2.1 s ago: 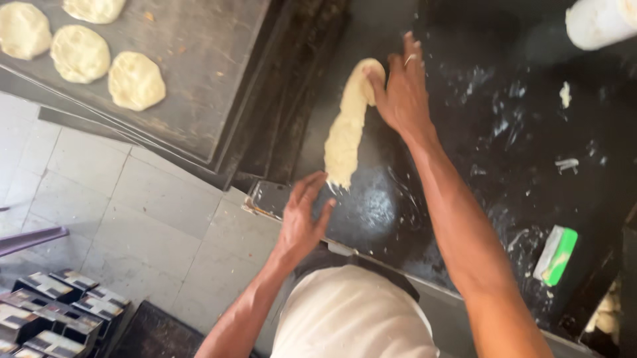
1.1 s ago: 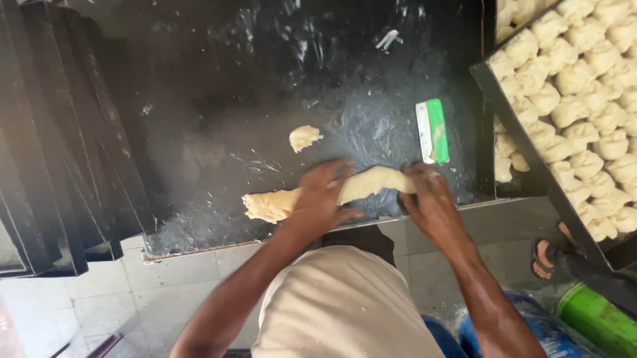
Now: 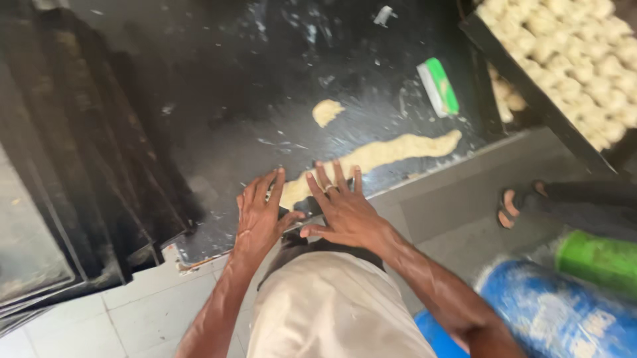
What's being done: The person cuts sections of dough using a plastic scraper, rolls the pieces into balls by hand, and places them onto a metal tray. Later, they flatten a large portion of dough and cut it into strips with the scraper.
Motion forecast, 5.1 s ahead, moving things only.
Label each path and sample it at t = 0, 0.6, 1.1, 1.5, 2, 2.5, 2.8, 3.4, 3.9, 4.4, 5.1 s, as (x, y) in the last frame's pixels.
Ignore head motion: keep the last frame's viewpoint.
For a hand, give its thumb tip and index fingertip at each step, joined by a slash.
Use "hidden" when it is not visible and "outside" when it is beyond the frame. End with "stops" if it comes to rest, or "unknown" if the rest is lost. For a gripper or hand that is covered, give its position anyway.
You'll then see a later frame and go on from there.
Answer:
green-handled plastic scraper: (438, 87) (423, 73) (291, 153) (307, 152) (393, 123) (462, 108) (491, 106) (379, 45) stops
cut dough piece: hidden hidden hidden hidden hidden (312, 168) (318, 162) (340, 120) (357, 141) (329, 162) (385, 118)
left hand: (299, 212)/(283, 170) (299, 201)/(297, 173) (315, 214)/(279, 180) (283, 199)/(272, 177) (289, 195)/(279, 179) (317, 172)/(307, 152) (321, 159)/(316, 145) (344, 123)/(335, 108) (351, 149)/(347, 126) (326, 165)/(339, 151) (384, 128)/(378, 112)
right hand: (305, 233)/(311, 173) (411, 80)/(423, 61) (296, 168)/(291, 145) (294, 166)/(292, 144) (383, 138)/(391, 118) (442, 114)/(455, 93) (473, 112)/(491, 94) (470, 120)/(470, 107) (368, 141)/(364, 122) (336, 168)/(339, 148) (413, 118)/(406, 93)

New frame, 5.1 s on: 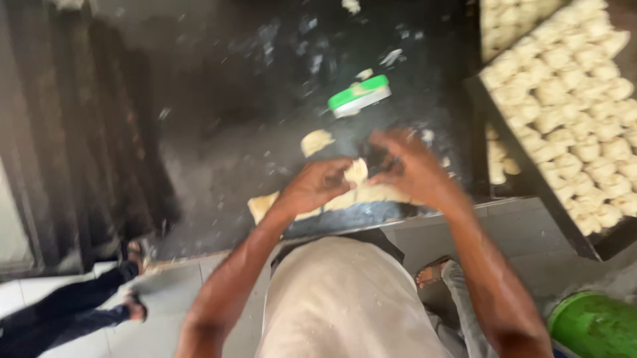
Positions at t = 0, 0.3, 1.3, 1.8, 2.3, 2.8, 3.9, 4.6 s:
cut dough piece: (356, 172) (430, 181) hidden hidden hidden hidden hidden hidden
cut dough piece: (340, 201) (340, 201) (340, 201) (340, 201) hidden hidden (288, 205) (308, 153)
cut dough piece: (370, 194) (370, 194) (370, 194) (370, 194) (370, 194) (370, 194) (370, 194) (345, 133)
cut dough piece: (422, 196) (422, 196) (422, 196) (348, 186) (316, 193) (355, 187) hidden hidden
left hand: (352, 184)/(352, 164) (422, 175)/(433, 170) (382, 200)/(394, 184) (339, 193)/(348, 174) (317, 193)/(331, 176) (352, 190)/(360, 170) (292, 225)/(300, 208) (348, 139)/(344, 120)
right hand: (373, 186)/(372, 157) (429, 194)/(435, 177) (404, 228)/(419, 209) (353, 193)/(354, 170) (322, 207)/(307, 195) (364, 200)/(354, 187) (363, 212)/(355, 193) (355, 182)/(346, 175)

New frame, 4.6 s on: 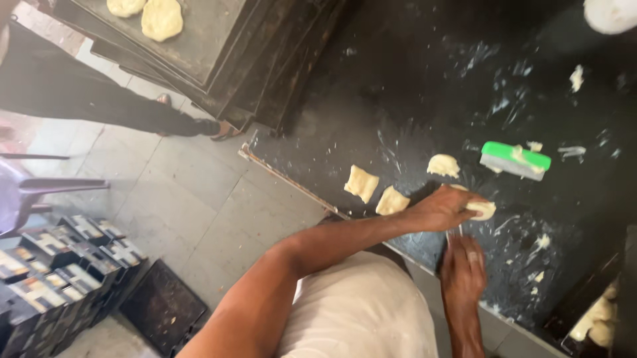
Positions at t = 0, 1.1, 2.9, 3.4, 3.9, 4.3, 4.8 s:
cut dough piece: (392, 202) (392, 202) (416, 178) (395, 187) (391, 153) (400, 181) (452, 223)
cut dough piece: (481, 209) (458, 245) hidden hidden hidden hidden hidden
ragged dough scrap: (443, 165) (443, 165) (443, 165) (443, 165) (407, 178) hidden hidden
left hand: (478, 215)/(489, 200) (451, 259)/(473, 243) (376, 171)/(387, 162) (381, 187)/(388, 178) (389, 161)/(392, 155) (395, 193)/(411, 186) (421, 226)/(444, 214)
right hand: (452, 249)/(453, 239) (463, 256)/(472, 238) (547, 235)/(567, 225) (547, 138)/(554, 129) (411, 182)/(413, 168) (404, 193)/(407, 177) (434, 231)/(448, 216)

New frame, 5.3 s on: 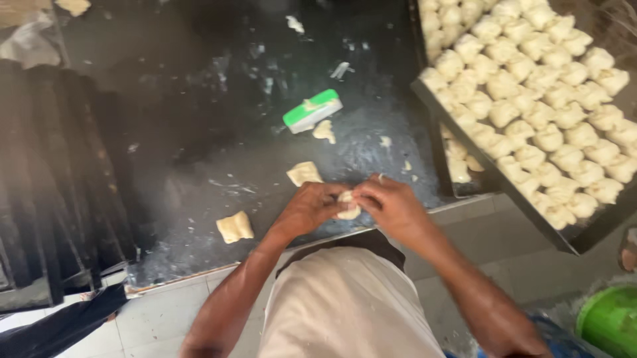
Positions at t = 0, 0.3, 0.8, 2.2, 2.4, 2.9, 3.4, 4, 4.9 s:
green-handled plastic scraper: (313, 110) (313, 110) (313, 110) (313, 110) (313, 110) (313, 110) (313, 110) (313, 110) (260, 147)
cut dough piece: (235, 227) (235, 227) (235, 227) (264, 244) (282, 234) (336, 221) (416, 199) hidden hidden
cut dough piece: (347, 205) (402, 181) hidden hidden hidden hidden hidden hidden hidden
left hand: (349, 199)/(355, 183) (392, 179)/(406, 170) (272, 156)/(276, 140) (272, 245)/(282, 225) (286, 243)/(284, 220) (331, 225)/(335, 209) (378, 205)/(405, 187) (297, 122)/(295, 103) (264, 135)/(271, 127)
right hand: (357, 196)/(357, 174) (407, 191)/(406, 176) outside (274, 253)/(273, 228) (299, 232)/(297, 210) (348, 225)/(345, 197) (440, 201)/(434, 187) (588, 137)/(595, 125) (292, 155)/(285, 144)

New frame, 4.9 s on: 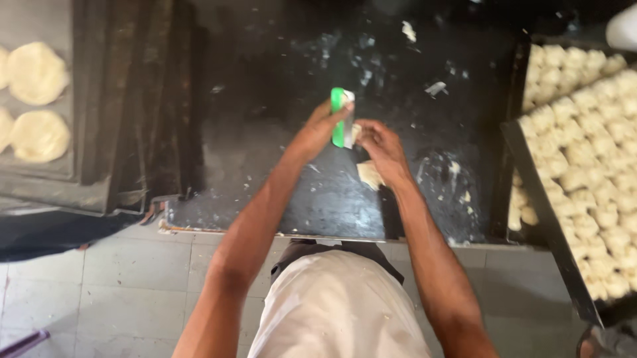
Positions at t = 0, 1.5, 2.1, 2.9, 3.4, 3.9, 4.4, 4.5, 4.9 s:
green-handled plastic scraper: (342, 117) (308, 144) (244, 136) (197, 105) hidden hidden hidden hidden hidden
cut dough piece: (369, 174) (369, 174) (349, 164) (363, 177) stops
left hand: (353, 107)/(354, 103) (319, 146)/(311, 137) (307, 147)/(293, 116) (209, 113)/(213, 87) unknown
right hand: (361, 138)/(359, 125) (401, 176)/(394, 159) (358, 170)/(354, 155) (478, 265)/(480, 234) (593, 348)/(581, 320) (625, 332)/(617, 311) outside outside outside

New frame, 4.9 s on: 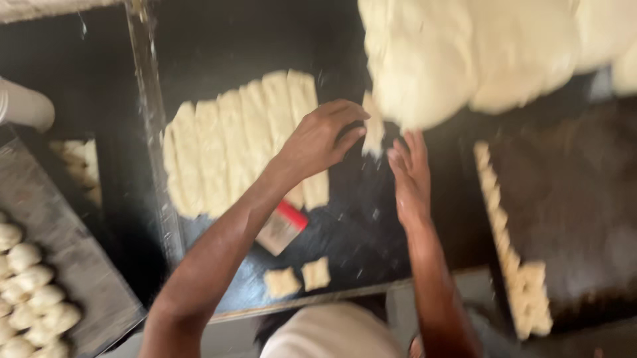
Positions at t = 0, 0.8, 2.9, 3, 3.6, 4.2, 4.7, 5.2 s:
large dough slab: (420, 65) outside (81, 286) (25, 305) (93, 248) (103, 257) (91, 243) (91, 243)
left hand: (360, 135)/(362, 120) (278, 32)/(263, 25) outside outside (133, 296)/(108, 260) (117, 263)/(96, 225) outside (56, 306)/(46, 291)
right hand: (394, 159)/(415, 137) outside (196, 257)/(177, 229) (163, 260)/(173, 246) (131, 295)/(130, 254) (120, 243)/(104, 220) (39, 167)/(63, 148) (22, 94)/(54, 95)

